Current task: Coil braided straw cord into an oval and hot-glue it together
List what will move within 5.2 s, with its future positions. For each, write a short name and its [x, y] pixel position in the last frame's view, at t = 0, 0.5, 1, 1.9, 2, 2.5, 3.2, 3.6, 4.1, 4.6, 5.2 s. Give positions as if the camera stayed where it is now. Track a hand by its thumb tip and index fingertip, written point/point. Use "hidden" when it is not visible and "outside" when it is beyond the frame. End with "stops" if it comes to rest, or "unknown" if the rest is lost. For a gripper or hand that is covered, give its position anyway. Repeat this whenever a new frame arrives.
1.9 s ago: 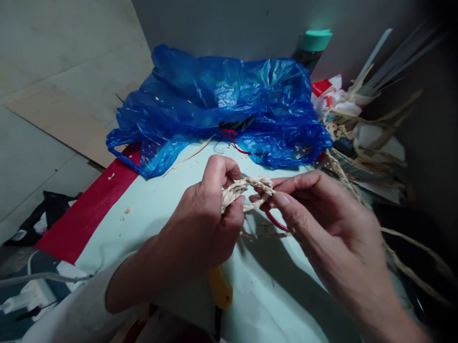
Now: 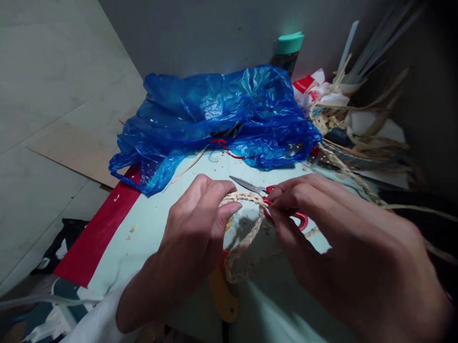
braided straw cord: [248, 206] [244, 207] [245, 207] [239, 217] [238, 219] [244, 208] [247, 203] [244, 210] [239, 211] [235, 199] [237, 204]
left hand: [226, 199]/[237, 198] [225, 202]/[233, 202] [228, 203]/[236, 203] [221, 199]/[228, 198] [222, 199]/[229, 199] [232, 204]/[237, 207] [240, 205]/[243, 201] [239, 209]/[249, 207] [231, 210]/[242, 213] [215, 201]/[225, 204] [216, 206]/[224, 207]
right hand: [281, 207]/[273, 216] [275, 212]/[269, 228] [275, 213]/[267, 221] [251, 214]/[255, 226] [249, 214]/[254, 217] [257, 208]/[252, 211] [263, 203]/[258, 207] [256, 211]/[250, 210] [248, 207]/[248, 195] [246, 226]/[247, 213] [256, 218]/[260, 234]

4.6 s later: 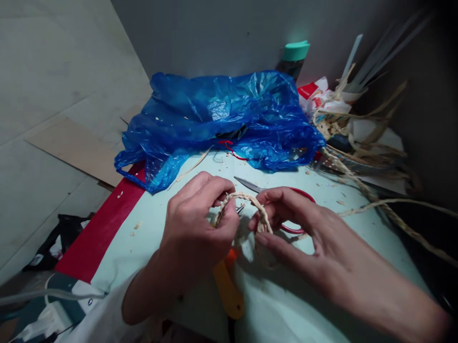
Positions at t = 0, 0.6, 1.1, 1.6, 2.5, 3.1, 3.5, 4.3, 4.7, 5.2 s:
braided straw cord: [245, 199] [246, 204] [243, 202] [246, 207] [251, 210] [252, 207] [254, 210] [262, 236] [268, 235] [270, 233]
left hand: [225, 200]/[235, 203] [224, 205]/[233, 207] [226, 205]/[235, 206] [230, 208]/[240, 211] [231, 206]/[242, 206] [241, 206]/[247, 208] [246, 205]/[253, 207] [245, 205]/[257, 212] [242, 207]/[263, 207] [249, 206]/[263, 200]
right hand: [257, 225]/[256, 213] [266, 217]/[270, 233] [258, 221]/[263, 242] [257, 225]/[259, 244] [255, 211]/[260, 214] [270, 210]/[269, 220] [270, 213]/[268, 226] [272, 214]/[266, 225] [273, 208]/[268, 216] [271, 206]/[267, 216]

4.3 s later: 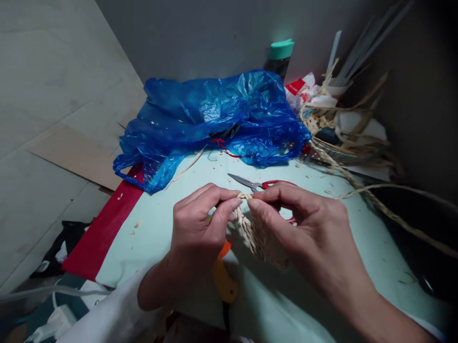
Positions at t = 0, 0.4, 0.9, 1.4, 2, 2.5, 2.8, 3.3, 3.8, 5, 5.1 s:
braided straw cord: [248, 224] [253, 222] [255, 220] [251, 216] [248, 214] [246, 220] [246, 222] [237, 217] [239, 218] [233, 214] [232, 214]
left hand: [233, 197]/[244, 203] [231, 199]/[249, 197] [237, 198]/[249, 191] [241, 205]/[246, 177] [243, 204]/[250, 176] [244, 205]/[249, 176] [243, 206]/[254, 178] [242, 200]/[253, 180] [238, 204]/[253, 178] [236, 220]/[245, 164] [235, 219]/[246, 166]
right hand: [257, 203]/[252, 213] [257, 198]/[254, 205] [255, 195]/[252, 205] [253, 189]/[256, 194] [251, 190]/[257, 194] [247, 194]/[257, 196] [248, 192]/[257, 197] [247, 198]/[255, 197] [245, 197]/[255, 195] [253, 220]/[245, 203] [253, 221]/[246, 204]

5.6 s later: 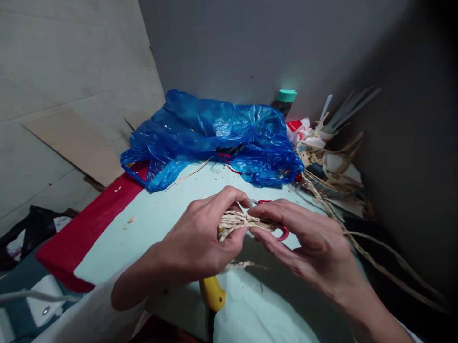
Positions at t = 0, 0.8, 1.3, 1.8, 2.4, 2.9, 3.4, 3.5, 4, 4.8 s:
braided straw cord: [240, 221] [237, 230] [241, 215] [239, 215] [242, 214] [245, 208] [240, 215] [236, 215] [237, 226] [238, 228]
left hand: [239, 227]/[246, 212] [251, 217]/[247, 208] [251, 213]/[247, 198] [247, 204]/[248, 200] [245, 213]/[253, 196] [243, 216]/[246, 184] [254, 235]/[257, 196] [253, 226]/[255, 201] [246, 213]/[244, 214] [244, 212]/[244, 215]
right hand: [253, 230]/[251, 217] [252, 235]/[241, 215] [257, 225]/[249, 203] [262, 224]/[258, 213] [262, 225]/[264, 221] [270, 218]/[270, 219] [260, 225]/[261, 222] [257, 229]/[256, 222] [253, 226]/[249, 205] [252, 220]/[247, 219]

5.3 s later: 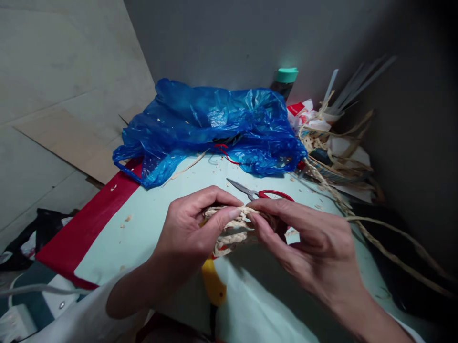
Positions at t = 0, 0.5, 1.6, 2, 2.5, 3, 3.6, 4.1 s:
braided straw cord: [233, 224] [233, 224] [243, 224] [243, 217] [241, 207] [240, 216] [247, 226] [241, 217]
left hand: [238, 207]/[243, 215] [236, 204]/[240, 212] [238, 204]/[250, 205] [227, 195]/[241, 195] [224, 193]/[232, 188] [235, 198]/[239, 201] [251, 217]/[249, 219] [241, 210]/[240, 213]
right hand: [254, 217]/[250, 213] [251, 218]/[240, 214] [258, 211]/[248, 212] [263, 204]/[249, 186] [260, 199]/[254, 186] [261, 203]/[248, 188] [256, 206]/[266, 198] [250, 211]/[253, 207]

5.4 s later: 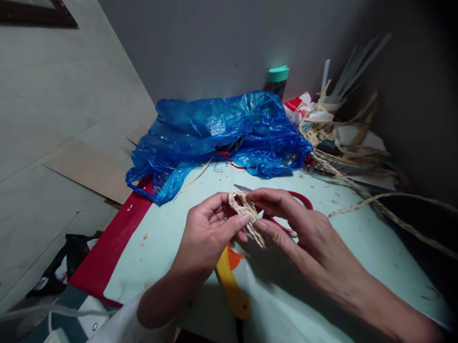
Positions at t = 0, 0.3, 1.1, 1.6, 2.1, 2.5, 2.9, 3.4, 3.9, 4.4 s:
braided straw cord: [247, 214] [245, 210] [262, 214] [264, 221] [260, 220] [260, 219] [260, 215] [261, 216] [263, 218] [266, 213]
left hand: [254, 212]/[249, 208] [254, 213]/[241, 201] [245, 206]/[246, 205] [255, 219]/[257, 218] [253, 219]/[252, 221] [251, 218]/[248, 215] [251, 217]/[245, 217] [248, 217]/[248, 220] [252, 218]/[249, 219] [254, 220]/[253, 223]
right hand: [256, 219]/[247, 201] [252, 228]/[242, 194] [267, 225]/[262, 199] [271, 230]/[271, 209] [271, 226]/[272, 209] [270, 229]/[267, 210] [274, 227]/[277, 221] [273, 225]/[279, 223] [272, 221]/[276, 218] [280, 214]/[285, 210]

